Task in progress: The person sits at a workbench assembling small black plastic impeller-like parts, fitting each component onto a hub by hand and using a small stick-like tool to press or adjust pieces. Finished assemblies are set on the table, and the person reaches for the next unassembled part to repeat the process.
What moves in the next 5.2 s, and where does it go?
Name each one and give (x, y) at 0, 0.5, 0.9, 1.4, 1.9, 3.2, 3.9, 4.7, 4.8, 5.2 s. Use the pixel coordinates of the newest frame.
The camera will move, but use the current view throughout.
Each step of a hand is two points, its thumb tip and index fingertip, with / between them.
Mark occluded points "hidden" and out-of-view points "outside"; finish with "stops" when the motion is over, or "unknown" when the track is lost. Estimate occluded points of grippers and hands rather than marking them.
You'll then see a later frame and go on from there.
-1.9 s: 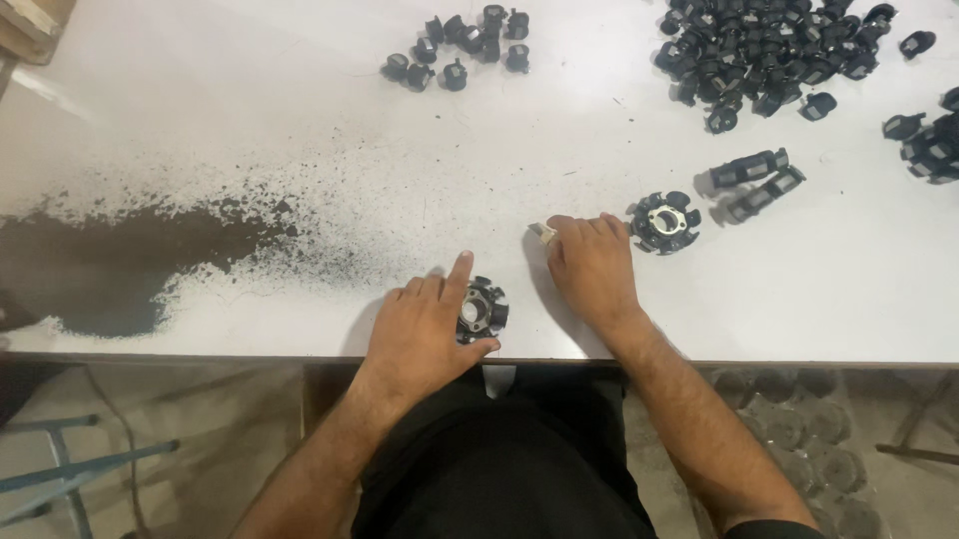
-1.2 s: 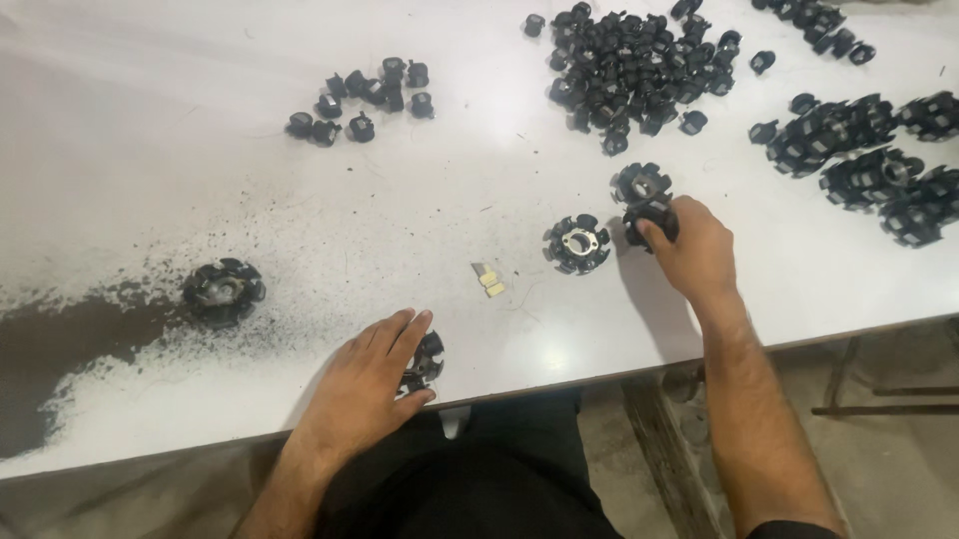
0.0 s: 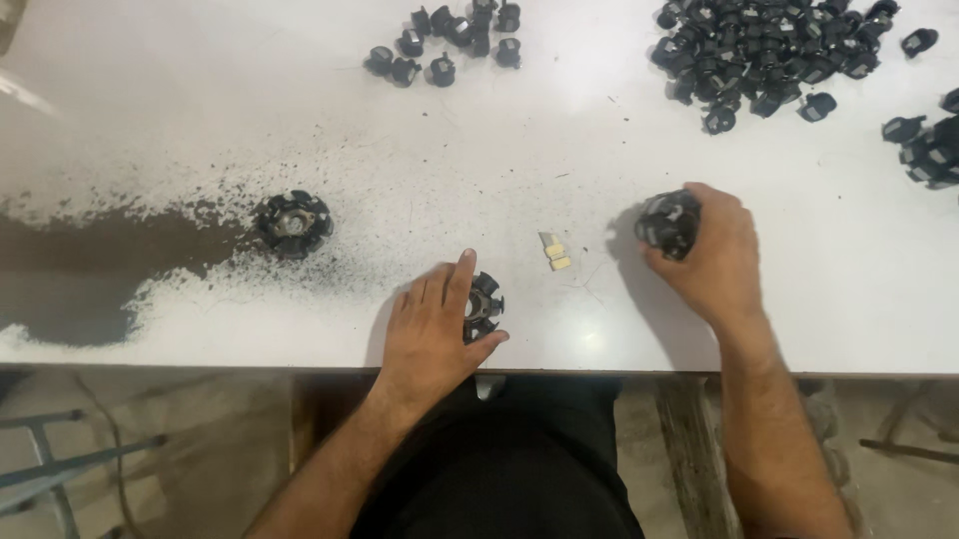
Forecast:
small blade with yellow taped handle: (554, 250) (553, 245) (535, 281) (507, 315) (498, 312) (499, 313) (513, 306) (495, 318) stops
black spoked ring with metal hub: (670, 222) (748, 206) stops
left hand: (503, 340)/(469, 255) (488, 321)/(471, 283) (478, 322)/(462, 293) (478, 313)/(472, 295) (473, 313)/(469, 300) (477, 310)/(471, 308) (473, 305)/(469, 282) (468, 309)/(468, 298) stops
right hand: (645, 252)/(688, 187) (547, 260)/(568, 246) (535, 288)/(545, 281) (501, 323)/(506, 305) (496, 321)/(501, 308) (498, 318)/(501, 309) (507, 308)/(512, 302) (496, 330)/(499, 319) stops

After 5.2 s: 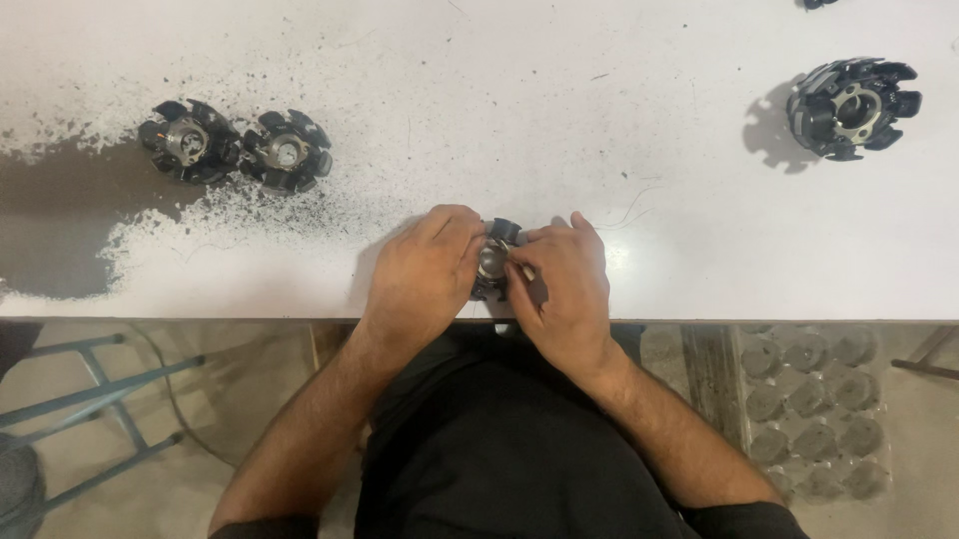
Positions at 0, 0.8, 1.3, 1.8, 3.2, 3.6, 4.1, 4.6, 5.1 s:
small blade with yellow taped handle: (515, 258) (517, 268) (507, 265) (507, 260) (541, 270) (528, 250) (541, 289) (534, 286) (528, 284)
black spoked ring with metal hub: (493, 259) (498, 259) (500, 257) (509, 253) (709, 156) stops
black spoked ring with metal hub: (286, 151) (286, 151) (286, 151) (286, 151) (500, 292) (497, 277) stops
left hand: (480, 241)/(477, 228) (479, 246)/(476, 234) (473, 256)/(470, 240) (479, 258)/(476, 243) (509, 315)/(520, 298) (501, 282)/(495, 256) (498, 282)/(489, 270) (494, 277)/(493, 261) (497, 271)/(492, 262)
right hand: (511, 266)/(514, 254) (513, 271)/(515, 258) (508, 271)/(511, 258) (513, 264)/(512, 253) (539, 277)/(546, 264) (528, 259)/(536, 245) (529, 290)/(533, 277) (526, 286)/(531, 274) (522, 285)/(526, 276)

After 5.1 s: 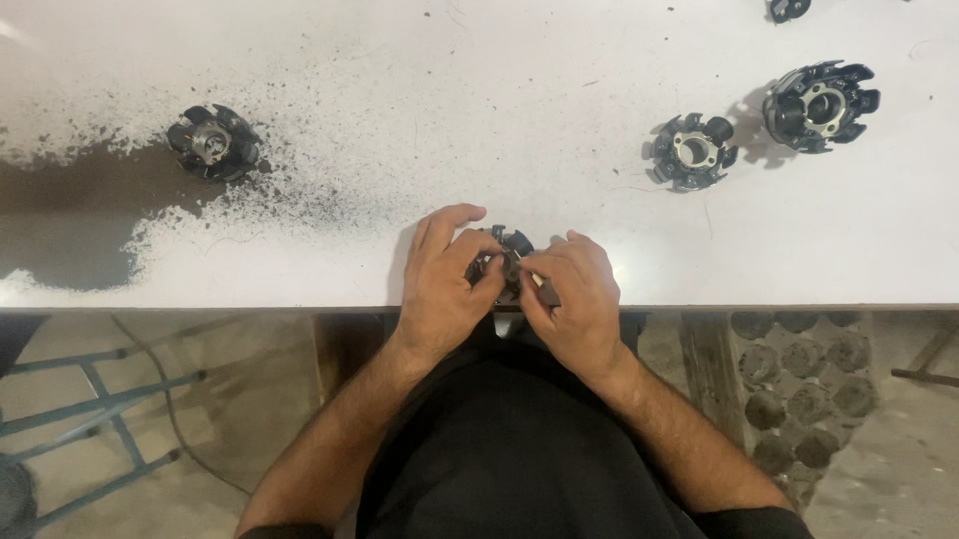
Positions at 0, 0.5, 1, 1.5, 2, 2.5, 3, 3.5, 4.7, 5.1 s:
small blade with yellow taped handle: (529, 271) (530, 271) (533, 277) (552, 259) (535, 255) (538, 252) (526, 262) (521, 271) (651, 208) (649, 210)
black spoked ring with metal hub: (499, 264) (501, 264) (502, 264) (497, 265) (496, 260) (496, 259) (503, 267) (503, 269) (634, 205) (634, 205)
black spoked ring with metal hub: (213, 142) (213, 142) (213, 142) (213, 142) (213, 142) (213, 142) (213, 142) (213, 142) (411, 216) (467, 255)
left hand: (499, 262)/(495, 253) (505, 262)/(499, 257) (502, 261)/(496, 258) (458, 238)/(440, 221) (489, 257)/(479, 237) (476, 251)/(482, 239) (489, 253)/(488, 236) (479, 270)/(480, 252) (420, 258)/(408, 162) (447, 291)/(467, 201)
right hand: (523, 274)/(527, 262) (523, 272)/(527, 261) (523, 273)/(527, 261) (544, 262)/(552, 252) (531, 255)/(536, 248) (529, 255)/(535, 244) (523, 272)/(527, 261) (513, 279)/(519, 268) (644, 217)/(658, 206) (646, 218)/(663, 206)

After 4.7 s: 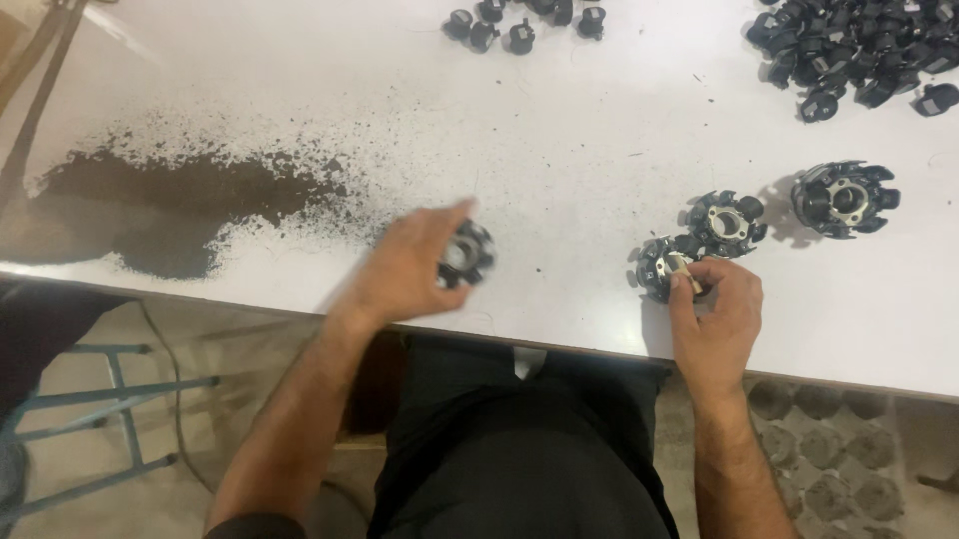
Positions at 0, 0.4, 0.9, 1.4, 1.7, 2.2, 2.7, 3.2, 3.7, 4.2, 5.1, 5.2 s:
small blade with yellow taped handle: (685, 273) (683, 274) (623, 306) (570, 309) (568, 322) (566, 326) (565, 323) (563, 326) (588, 310) (573, 306) (558, 328) (560, 326)
black spoked ring with metal hub: (462, 253) (514, 293) (522, 295) (535, 312) (538, 313) (537, 313) (537, 310) (536, 311) (536, 308) (531, 312) (537, 318) (539, 319)
left hand: (465, 292)/(468, 205) (491, 323)/(522, 245) (530, 320)/(539, 282) (532, 314)/(530, 297) (536, 318)/(532, 300) (532, 313)/(531, 302) (537, 310)/(532, 304) (531, 312)/(528, 309) (521, 303)/(515, 285) (520, 296)/(521, 282) (525, 300)/(528, 289) (524, 301)/(527, 290)
right hand: (678, 280)/(692, 271) (680, 281)/(697, 272) (627, 319)/(642, 311) (569, 314)/(575, 304) (561, 326)/(572, 312) (559, 324)/(563, 314) (557, 321)/(564, 313) (556, 324)/(561, 316) (579, 307)/(591, 302) (562, 305)/(571, 299) (551, 328)/(559, 315) (552, 327)/(561, 315)

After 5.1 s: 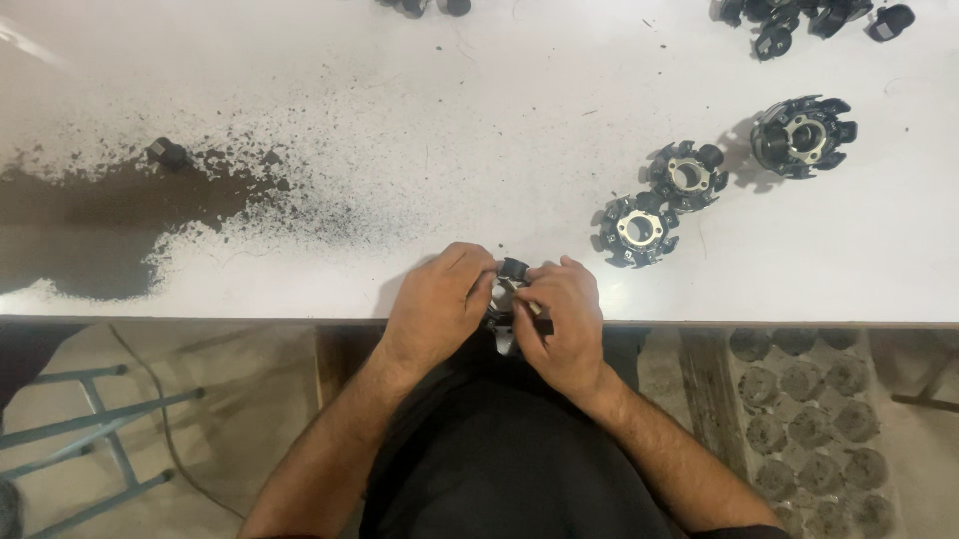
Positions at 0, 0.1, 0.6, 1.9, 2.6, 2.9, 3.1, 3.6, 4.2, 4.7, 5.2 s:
small blade with yellow taped handle: (526, 301) (528, 299) (529, 299) (777, 240) (800, 267) (866, 265) (877, 250) (858, 256) (871, 248) (925, 254) (700, 192)
black spoked ring with metal hub: (503, 293) (506, 294) (505, 293) (650, 236) (695, 217) (793, 240) (840, 216) stops
black spoked ring with metal hub: (805, 136) (805, 136) (805, 136) (805, 136) (805, 136) (805, 136) (805, 136) (788, 132) (805, 153) (834, 130) (834, 130)
left hand: (489, 277)/(491, 265) (489, 278)/(490, 266) (480, 286)/(485, 267) (657, 284)/(654, 190) (693, 259)/(720, 186) (783, 291)/(826, 216) (781, 202)/(857, 132) (753, 170)/(839, 107) (762, 198)/(870, 113) (534, 296)/(538, 242) (235, 192)/(178, 167)
right hand: (519, 302)/(525, 289) (521, 301)/(527, 288) (521, 303)/(527, 288) (777, 249)/(797, 245) (801, 282)/(817, 276) (866, 282)/(882, 282) (883, 262)/(899, 262) (860, 269)/(878, 268) (874, 256)/(890, 256) (894, 261)/(927, 256) (703, 210)/(706, 209)

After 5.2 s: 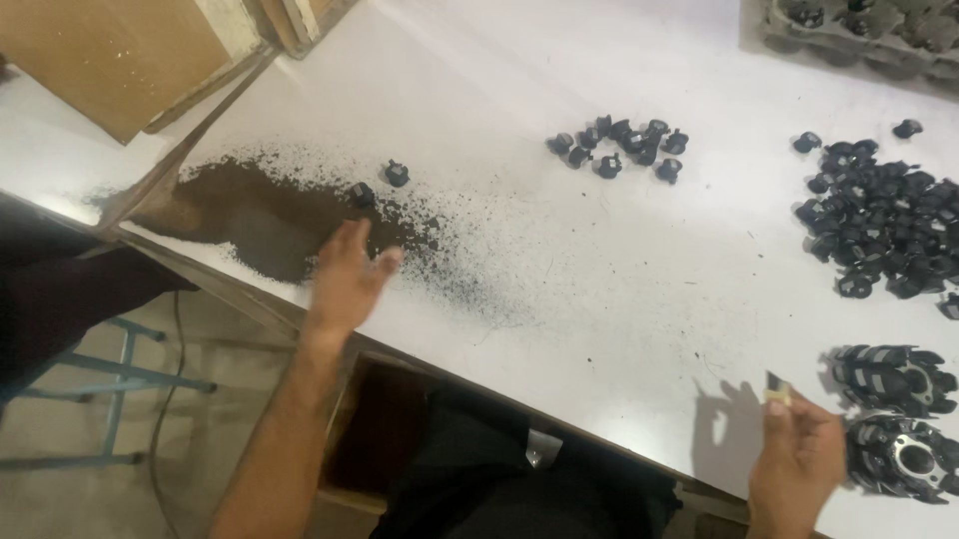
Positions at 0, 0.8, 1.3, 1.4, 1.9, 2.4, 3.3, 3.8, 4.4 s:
small blade with yellow taped handle: (776, 389) (728, 390) (718, 392) (717, 392) (716, 394) (618, 386) (621, 403) (601, 439) (597, 442)
small black plastic bobbin: (361, 195) hidden hidden hidden (516, 321) (582, 386) (595, 408) stops
left hand: (406, 246)/(368, 212) (427, 181)/(385, 122) (566, 361)/(562, 296) (582, 366)/(586, 299) (532, 331)/(524, 305) (591, 398)/(587, 390) (581, 416)/(585, 404) (575, 418)/(576, 405) (574, 425)/(578, 419)
right hand: (776, 406)/(779, 406) (731, 401)/(738, 401) (719, 401)/(726, 399) (717, 401)/(726, 400) (718, 409)/(731, 403) (593, 429)/(613, 398) (587, 425)/(613, 414) (593, 441)/(609, 433) (586, 437)/(599, 429)

